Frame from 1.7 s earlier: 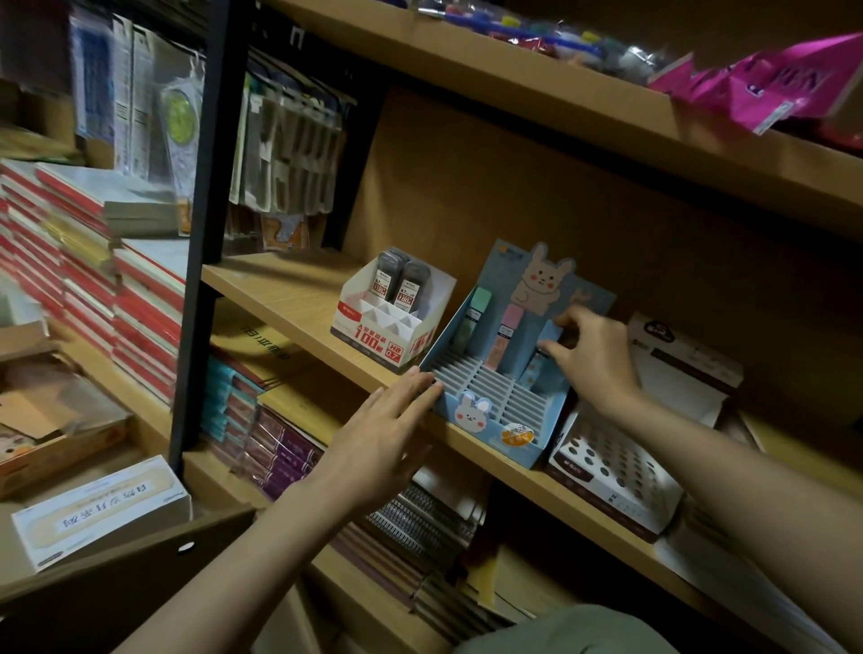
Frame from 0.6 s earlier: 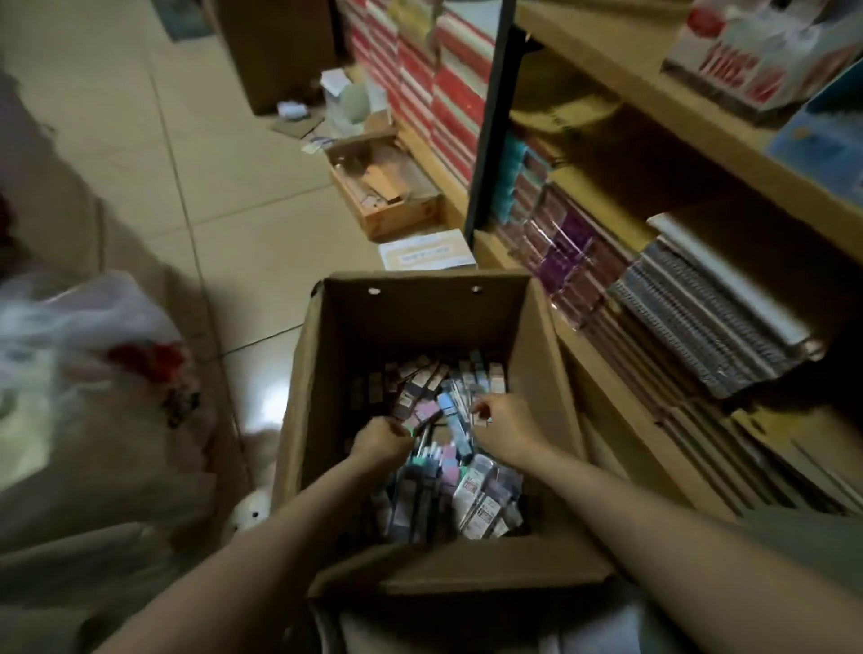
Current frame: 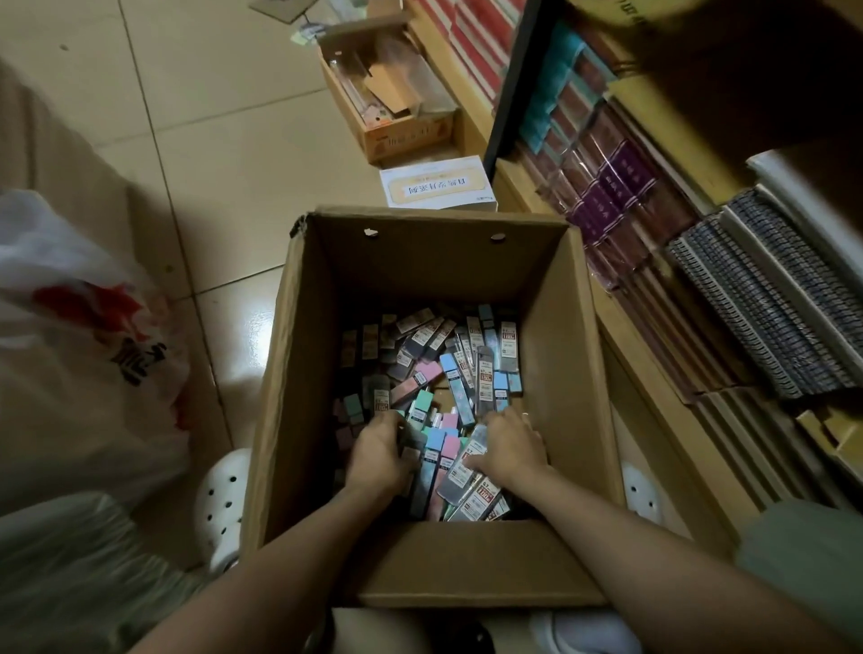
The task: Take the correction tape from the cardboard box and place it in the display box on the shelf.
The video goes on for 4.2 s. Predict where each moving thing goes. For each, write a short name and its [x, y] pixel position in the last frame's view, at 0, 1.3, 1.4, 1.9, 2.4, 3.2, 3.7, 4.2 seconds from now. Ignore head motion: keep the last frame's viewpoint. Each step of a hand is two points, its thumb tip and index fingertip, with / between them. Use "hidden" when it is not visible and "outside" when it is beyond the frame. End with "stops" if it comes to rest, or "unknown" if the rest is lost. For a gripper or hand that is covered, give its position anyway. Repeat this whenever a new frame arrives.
grey case with red and white label: [382, 401] [384, 408] [385, 410] [386, 418] [385, 406] [790, 149] outside outside
mint green pastel case: [419, 411] [417, 419] [425, 411] [409, 433] [407, 419] outside outside outside
blue pastel case: [427, 468] [427, 468] [427, 468] [430, 466] [440, 421] outside hidden hidden
left hand: [408, 448]/[410, 430] [393, 413]/[384, 396] [409, 413]/[390, 392] [411, 428]/[397, 403] [408, 412]/[396, 396] [840, 174]/[857, 183] outside outside
right hand: [461, 456]/[481, 421] [429, 404]/[435, 391] [443, 394]/[445, 382] [432, 441]/[440, 407] [435, 419]/[445, 395] outside unknown

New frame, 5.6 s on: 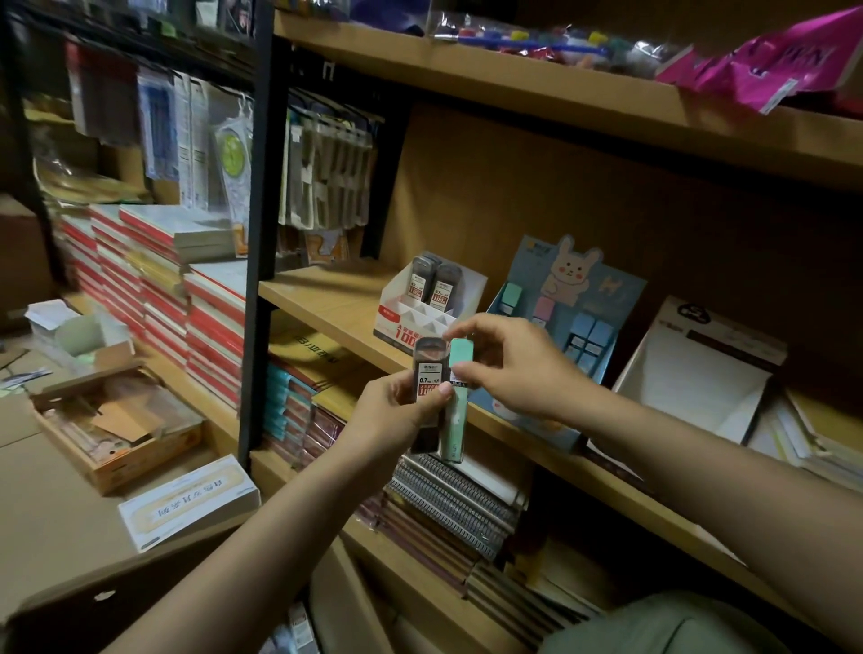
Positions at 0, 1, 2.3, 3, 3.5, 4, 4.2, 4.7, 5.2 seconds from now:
grey case with red and white label: [429, 384] [419, 383] [411, 347] [453, 264] [445, 291] stops
mint green pastel case: [456, 399] [519, 315] hidden [515, 326] stops
left hand: [447, 385]/[455, 378] [429, 397]/[435, 367] [407, 365]/[418, 353] [433, 305]/[375, 283] [433, 310]/[392, 295] [436, 307]/[393, 294] [429, 328]/[380, 288] outside outside
right hand: [450, 366]/[441, 332] [522, 293]/[527, 276] [414, 300]/[409, 287] [449, 235]/[458, 224] [441, 270]/[449, 259] [445, 274]/[448, 265] [451, 263]/[445, 241] outside/[257, 650] outside

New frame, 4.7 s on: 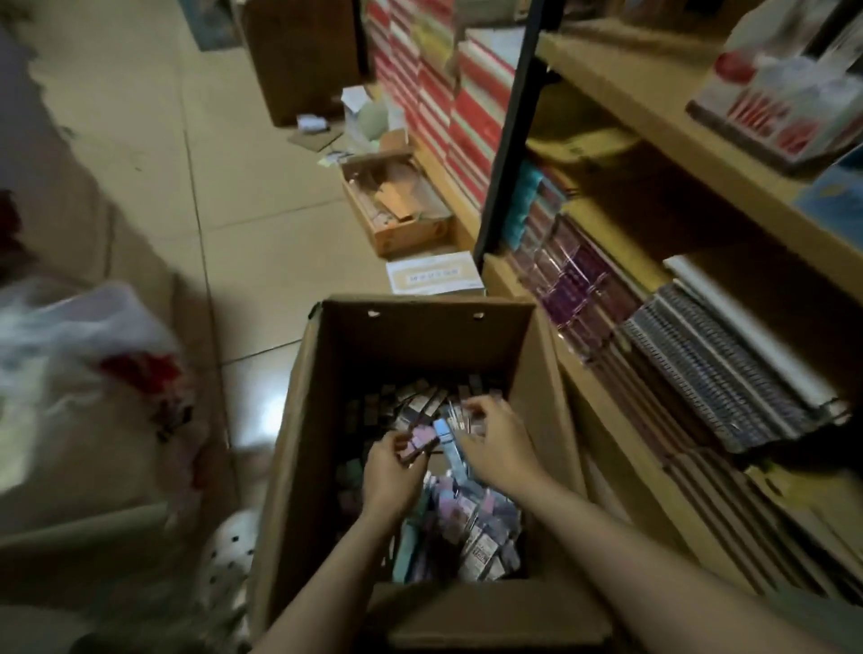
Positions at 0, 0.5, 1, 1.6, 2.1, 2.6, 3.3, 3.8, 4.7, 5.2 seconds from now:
grey case with red and white label: hidden hidden [393, 458] [406, 451] [388, 444] [366, 459] hidden hidden [726, 173] [724, 162]
grey case with red and white label: hidden [454, 530] [454, 510] [450, 489] [402, 445] [380, 457] [426, 341] [658, 233] [759, 186] [740, 177]
pink pastel case: [417, 442] [417, 442] [417, 442] [417, 442] [417, 442] [411, 451] [517, 333] outside outside outside
left hand: [428, 453]/[413, 437] [399, 485]/[378, 454] [399, 486]/[378, 445] [406, 455]/[406, 452] [410, 457]/[396, 441] [386, 463]/[369, 452] [438, 347]/[434, 335] [681, 251]/[661, 227] [753, 183]/[776, 161] [742, 176]/[765, 153]
right hand: [457, 430]/[460, 404] [447, 514]/[468, 473] [461, 490]/[462, 473] [456, 465]/[463, 450] [424, 424]/[425, 417] [421, 455]/[420, 430] [526, 318]/[531, 303] outside outside outside

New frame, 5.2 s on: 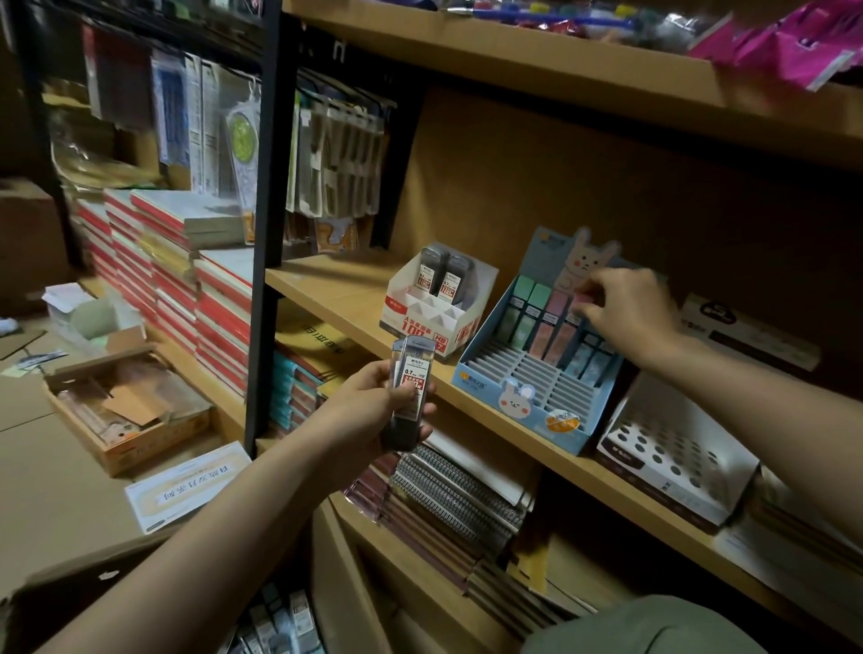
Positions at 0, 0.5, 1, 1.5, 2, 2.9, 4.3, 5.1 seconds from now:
grey case with red and white label: [401, 376] [395, 370] [377, 351] [330, 340] [333, 342] [428, 324] [476, 288] [470, 290]
grey case with red and white label: [410, 390] [414, 384] [405, 361] [472, 252] [455, 269] hidden hidden hidden
left hand: [414, 383]/[422, 365] [417, 381]/[425, 357] [403, 367]/[397, 335] [344, 340]/[346, 319] [359, 357]/[346, 325] [437, 352]/[423, 292] [462, 340]/[397, 267] [460, 343]/[393, 265]
right hand: [575, 303]/[578, 292] [573, 311]/[580, 297] [406, 328]/[398, 309] [485, 221]/[482, 203] [459, 243]/[466, 227] [435, 300]/[428, 290] [481, 268]/[489, 262] [440, 253]/[439, 253]

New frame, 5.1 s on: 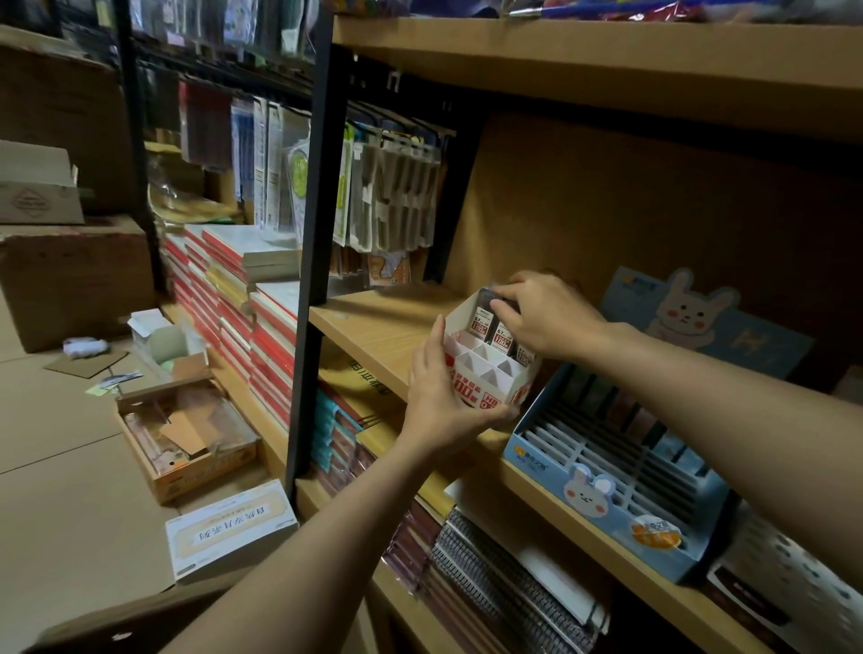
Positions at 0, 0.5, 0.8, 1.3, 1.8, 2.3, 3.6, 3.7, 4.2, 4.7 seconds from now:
pink pastel case: hidden hidden outside outside outside outside outside outside [289, 518] [427, 437]
grey case with red and white label: hidden hidden hidden outside outside outside outside outside [334, 537] [487, 467]
pink pastel case: hidden hidden outside outside outside outside outside outside [402, 582] [732, 400]
left hand: [516, 408]/[439, 310] [263, 647]/[262, 610] outside outside outside outside outside outside [328, 550]/[329, 539] [481, 486]/[485, 481]
right hand: [494, 297]/[494, 296] [294, 589]/[287, 562] outside outside outside outside outside outside [396, 543]/[405, 485] [711, 375]/[742, 319]

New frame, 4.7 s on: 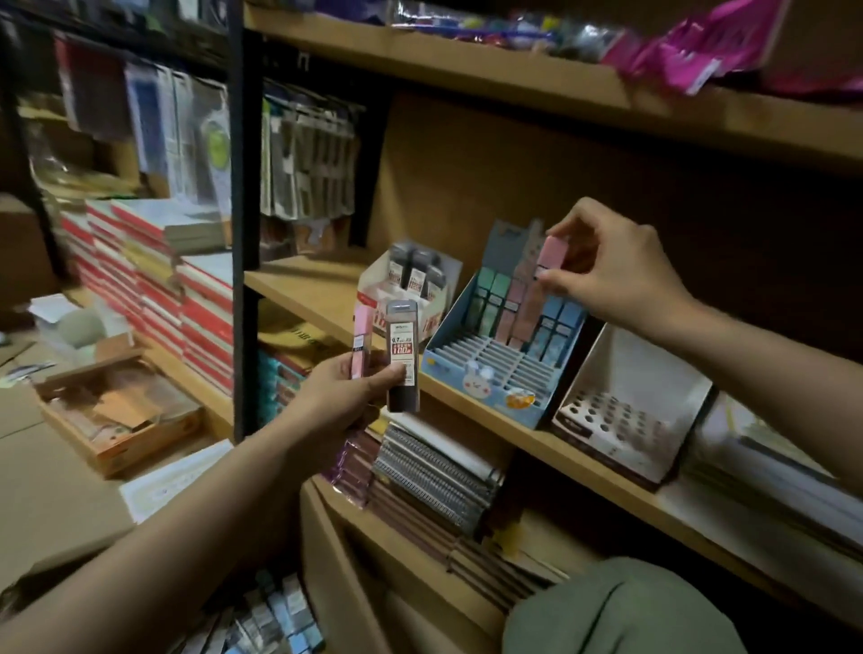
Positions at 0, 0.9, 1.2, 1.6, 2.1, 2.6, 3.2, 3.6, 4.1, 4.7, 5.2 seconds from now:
pink pastel case: [360, 345] [370, 361] [370, 362] [376, 357] [343, 334] [340, 336] [361, 341] [435, 317] [547, 311] [528, 321] [519, 316]
grey case with red and white label: [402, 355] [408, 368] [408, 369] [413, 366] [431, 244] [440, 272] [429, 284] stops
pink pastel case: [538, 287] [510, 313] [505, 314] [499, 313] [488, 313] stops
left hand: [400, 370]/[404, 370] [409, 376]/[410, 377] [408, 375]/[409, 376] [412, 373]/[413, 370] [352, 331]/[361, 329] [344, 331]/[354, 328] [364, 338]/[374, 332] [405, 340]/[403, 319] [443, 390]/[444, 341] [437, 397]/[439, 346] [416, 407]/[424, 356]
right hand: [534, 278]/[546, 240] [512, 306]/[518, 281] [506, 310]/[514, 284] [454, 305]/[450, 287] [435, 220]/[439, 194] [443, 248]/[447, 229] [430, 243]/[434, 236] [428, 293]/[438, 263] [546, 295]/[553, 262] [528, 314]/[541, 289] [509, 307]/[517, 273]

